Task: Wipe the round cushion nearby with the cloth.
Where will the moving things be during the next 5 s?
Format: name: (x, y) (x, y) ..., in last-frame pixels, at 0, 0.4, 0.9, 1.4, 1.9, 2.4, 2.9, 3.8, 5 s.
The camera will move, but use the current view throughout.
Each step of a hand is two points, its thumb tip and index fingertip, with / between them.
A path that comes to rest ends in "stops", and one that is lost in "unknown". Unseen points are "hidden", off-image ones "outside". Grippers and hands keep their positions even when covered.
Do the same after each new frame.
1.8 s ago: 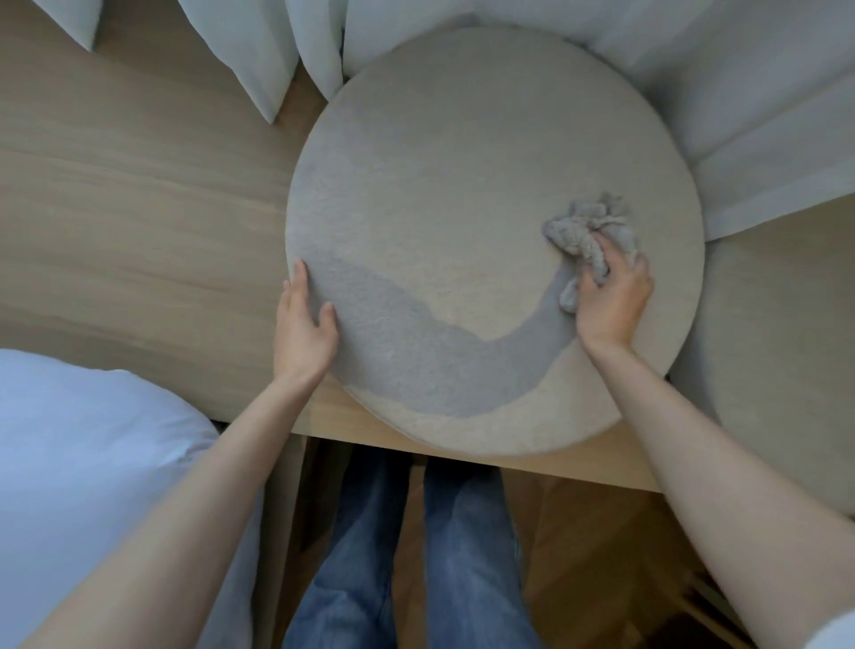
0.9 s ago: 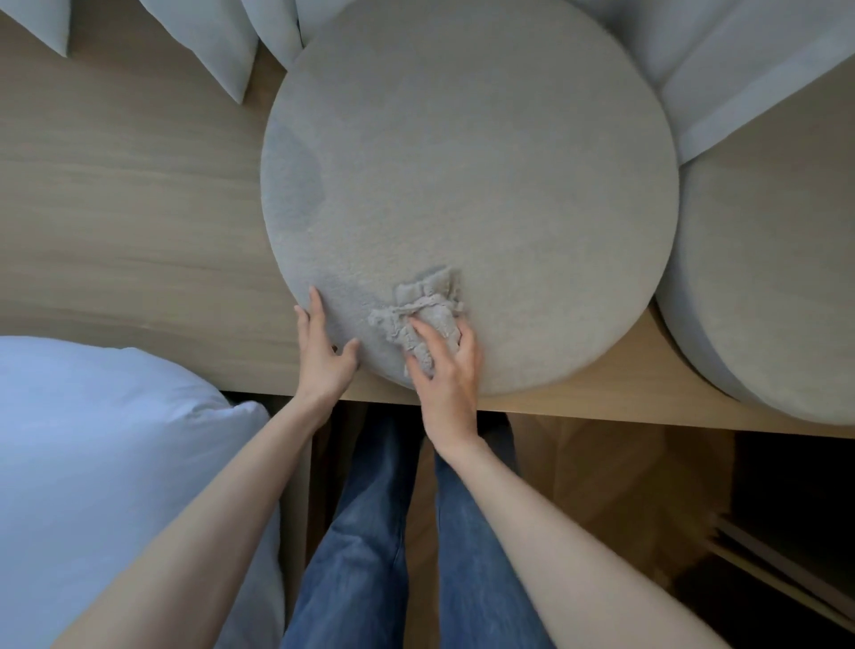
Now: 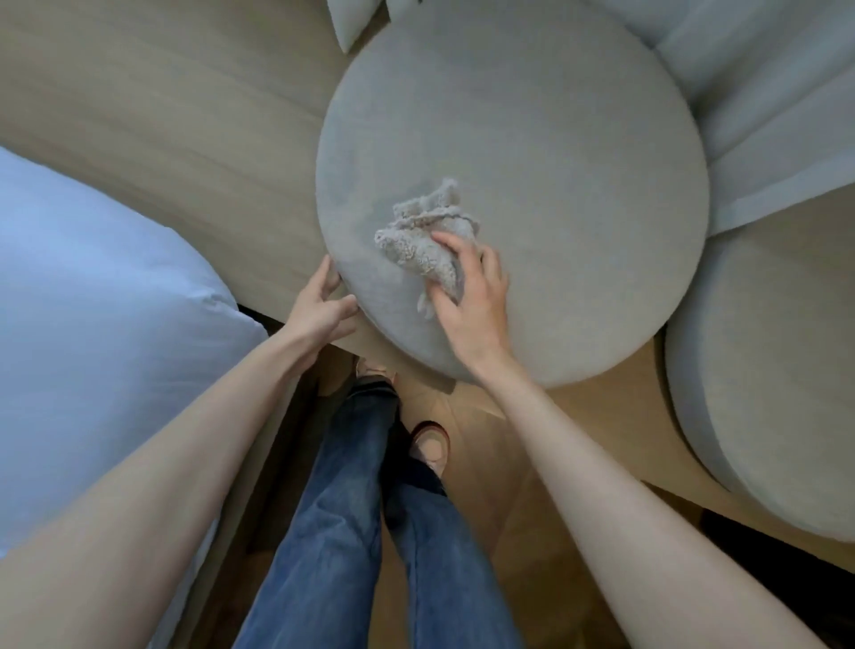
gray textured cloth: (427, 238) (352, 67) (368, 248) (519, 386) (640, 418) (521, 412) (345, 357) (297, 236) (348, 323)
left hand: (359, 301)/(331, 255) (341, 295)/(328, 253) (359, 320)/(351, 274) (418, 347)/(381, 293) (527, 382)/(556, 347) (434, 373)/(463, 329) (303, 365)/(320, 315) (307, 271)/(315, 215) (384, 349)/(351, 328)
right hand: (431, 282)/(433, 236) (366, 86)/(353, 46) (389, 284)/(376, 283) (544, 425)/(528, 423) (635, 439)/(661, 404) (503, 433)/(538, 399) (344, 389)/(366, 336) (378, 237)/(377, 193) (368, 206)/(374, 160)

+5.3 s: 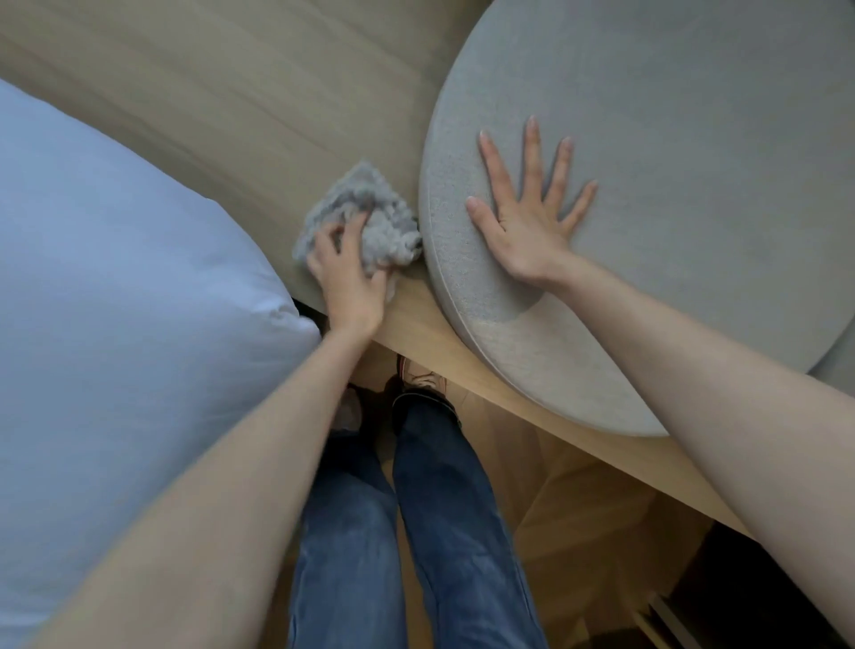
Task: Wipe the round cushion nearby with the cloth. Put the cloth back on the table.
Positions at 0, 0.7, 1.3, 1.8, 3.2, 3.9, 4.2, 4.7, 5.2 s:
gray textured cloth: (361, 225) (435, 347) (558, 463) outside hidden hidden hidden hidden outside
left hand: (374, 270)/(363, 213) (473, 366)/(433, 350) (574, 470)/(546, 442) outside unknown
right hand: (471, 198)/(486, 136) (564, 319)/(554, 272) (647, 413)/(637, 380) outside unknown

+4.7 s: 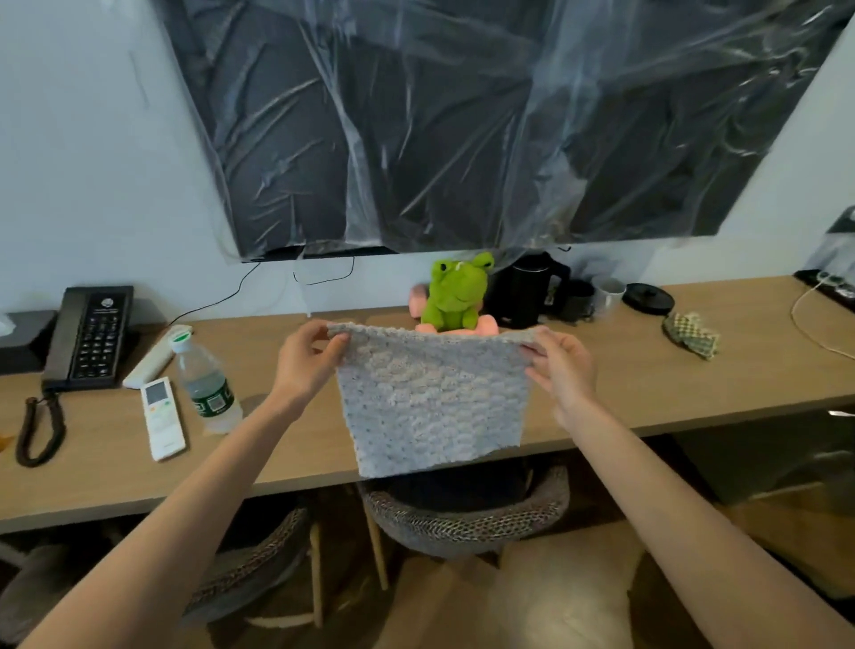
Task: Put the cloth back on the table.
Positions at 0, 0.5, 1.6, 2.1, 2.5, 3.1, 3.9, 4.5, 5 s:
gray textured cloth: (433, 395) (453, 322) (445, 399) (431, 399) (383, 398) (385, 391) (387, 399) (387, 400) (379, 404)
left hand: (344, 332)/(344, 333) (381, 310)/(382, 308) (387, 379)/(381, 372) (409, 407)/(407, 395) (332, 404)/(318, 391) (320, 384)/(325, 390) (319, 384)/(321, 392) (372, 404)/(370, 387) (373, 407)/(364, 389)
right hand: (536, 329)/(534, 338) (536, 303)/(536, 307) (499, 370)/(497, 376) (462, 411)/(459, 389) (434, 384)/(435, 370) (436, 381)/(434, 379) (439, 366)/(438, 375) (404, 398)/(402, 381) (392, 409)/(391, 384)

